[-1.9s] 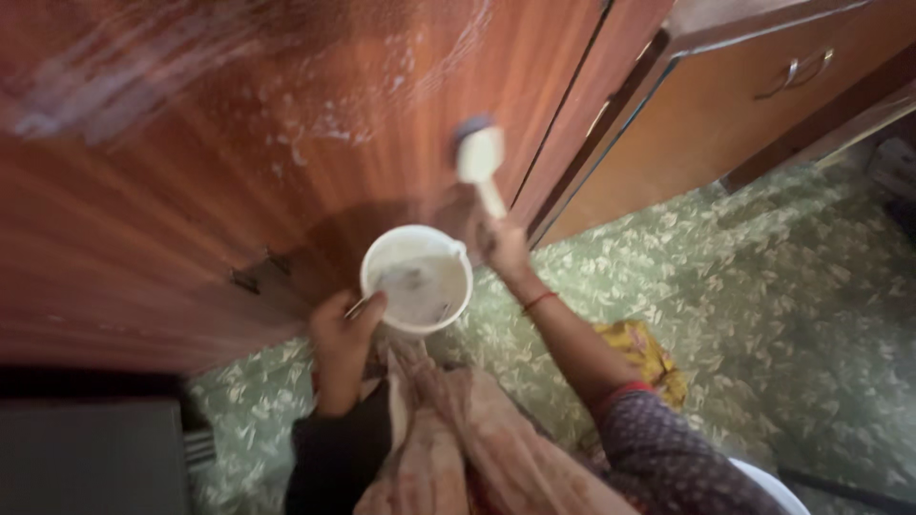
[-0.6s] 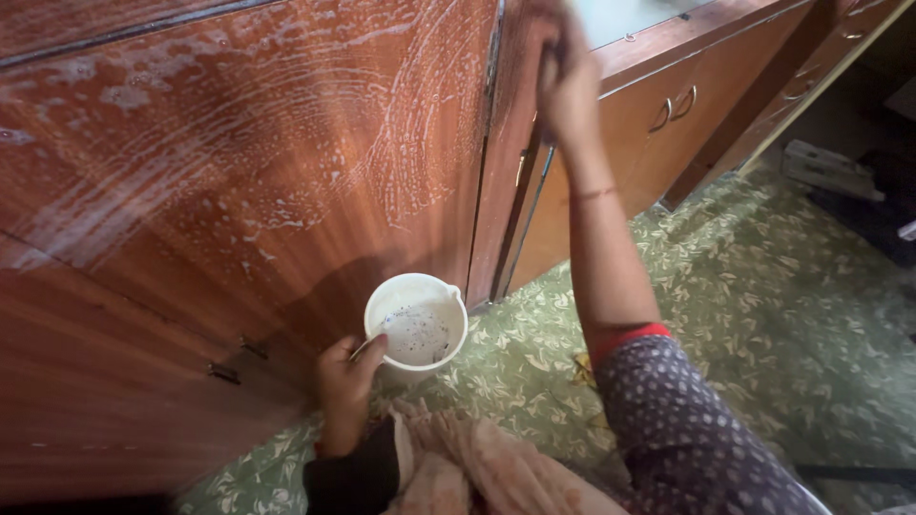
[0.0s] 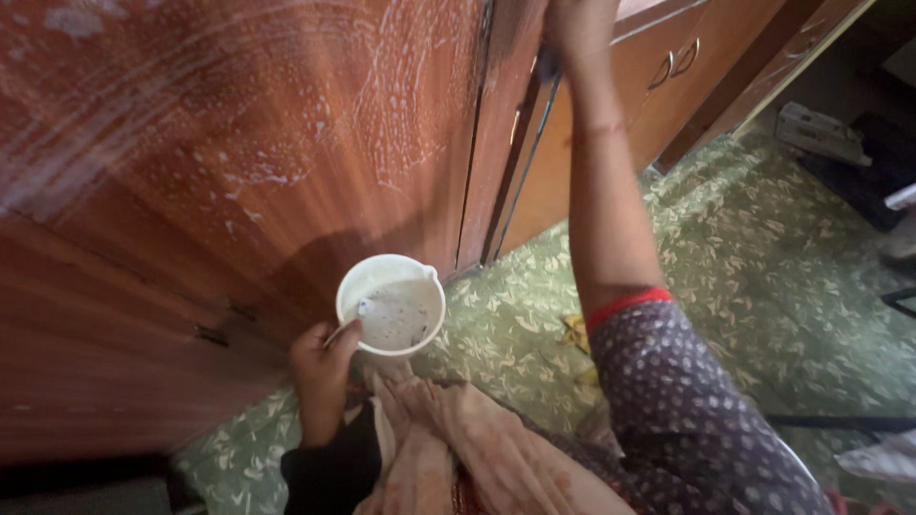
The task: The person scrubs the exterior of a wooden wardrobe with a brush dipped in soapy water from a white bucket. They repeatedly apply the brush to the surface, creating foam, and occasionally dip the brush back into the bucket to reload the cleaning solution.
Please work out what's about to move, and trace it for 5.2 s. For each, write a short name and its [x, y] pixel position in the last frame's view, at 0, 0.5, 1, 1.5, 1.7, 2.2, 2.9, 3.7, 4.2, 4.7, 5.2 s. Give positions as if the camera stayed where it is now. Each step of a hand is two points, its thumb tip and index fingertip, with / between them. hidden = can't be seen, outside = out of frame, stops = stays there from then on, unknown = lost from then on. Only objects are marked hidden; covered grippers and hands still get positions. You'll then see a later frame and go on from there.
small white plastic bucket: [391, 305] [338, 328] [302, 335] [277, 365] [275, 366] [273, 381] [243, 392] [284, 367] [297, 368] [299, 362] [309, 364]
cream scrub brush with handle: [548, 50] [437, 180] [242, 116] [285, 161] [181, 197] [245, 103] [222, 208] [372, 142] [354, 125] [430, 118] [434, 134]
left hand: [353, 325]/[355, 341] [302, 352]/[303, 369] [268, 365]/[273, 384] [243, 402]/[247, 415] [240, 404]/[240, 425] [239, 418]/[234, 451] [213, 432]/[208, 469] [251, 402]/[244, 437] [266, 401]/[256, 436] [267, 398]/[267, 418] [280, 400]/[283, 419]
right hand: outside/[555, 13] [433, 219]/[428, 202] [313, 179]/[314, 171] [321, 203]/[309, 198] [262, 225]/[260, 218] [279, 168]/[268, 172] [276, 226]/[251, 210] [420, 181]/[395, 174] [385, 179]/[376, 164] [426, 189]/[423, 195] [424, 194]/[425, 184]

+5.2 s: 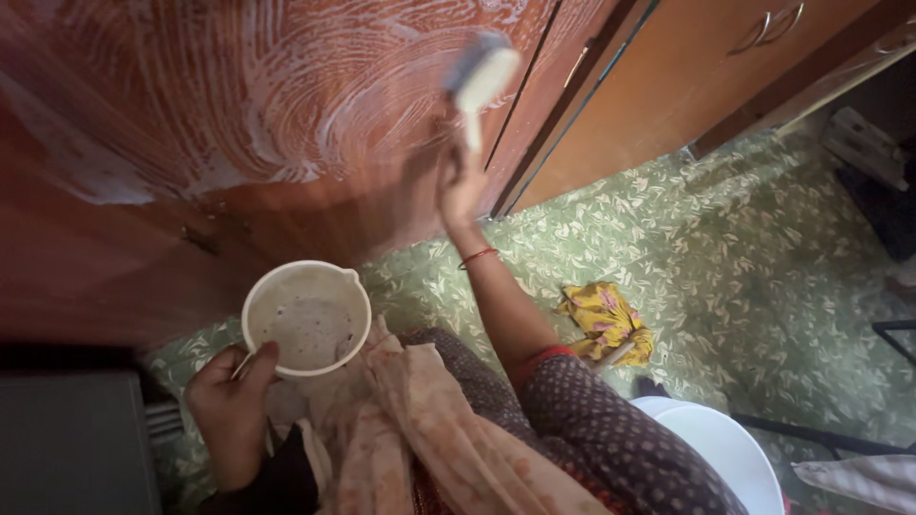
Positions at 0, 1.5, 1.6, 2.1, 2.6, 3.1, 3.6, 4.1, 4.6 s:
small white plastic bucket: [306, 318] [343, 298] [344, 298] [351, 305] [366, 300] [373, 290] [375, 290] [322, 313] [275, 342]
cream scrub brush with handle: [475, 94] [592, 41] [617, 39] [558, 118] [567, 81] [565, 91] [603, 63] [481, 189] [368, 171]
left hand: [272, 349]/[272, 369] [309, 321]/[306, 335] [308, 321]/[304, 340] [313, 321]/[304, 341] [328, 315]/[316, 336] [334, 309]/[321, 331] [338, 308]/[335, 317] [286, 340]/[273, 365] [238, 377]/[236, 403]
right hand: [451, 158]/[455, 148] [570, 85]/[573, 68] [586, 72]/[588, 49] [542, 163]/[538, 148] [552, 142]/[550, 128] [555, 152]/[548, 138] [613, 45]/[617, 27] [461, 215]/[461, 202] [390, 211]/[394, 213]

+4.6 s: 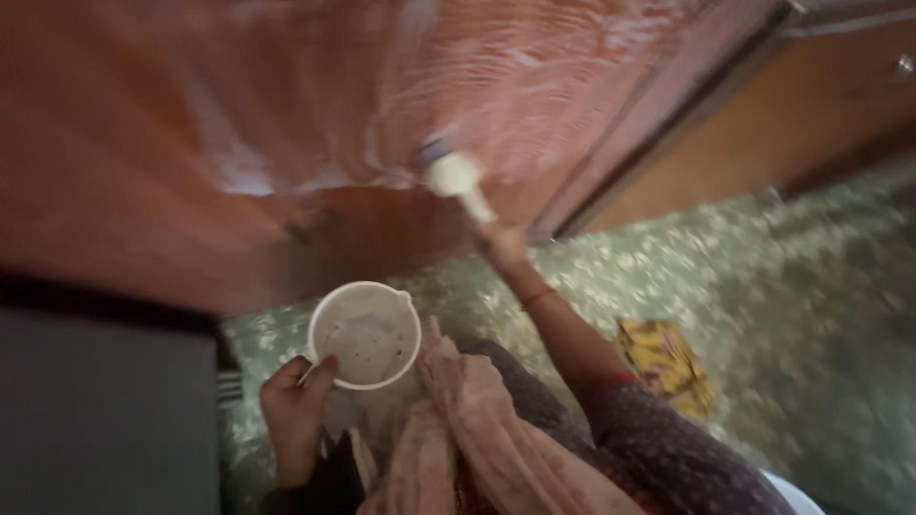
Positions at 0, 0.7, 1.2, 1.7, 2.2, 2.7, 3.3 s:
small white plastic bucket: [365, 335] [297, 367] [254, 393] [200, 405] [229, 389] [212, 345] [224, 349]
cream scrub brush with handle: [462, 186] [212, 160] [254, 213] [174, 421] [184, 393] [183, 346] [149, 10]
left hand: [330, 361]/[325, 385] [270, 402]/[253, 437] [230, 430]/[226, 464] [186, 440]/[187, 473] [209, 421]/[215, 446] [185, 371]/[196, 396] [195, 375]/[207, 406]
right hand: [476, 226]/[479, 229] [285, 190]/[300, 183] [313, 242]/[291, 231] [218, 406]/[187, 411] [247, 389]/[206, 378] [245, 354]/[212, 332] [220, 138]/[203, 111]

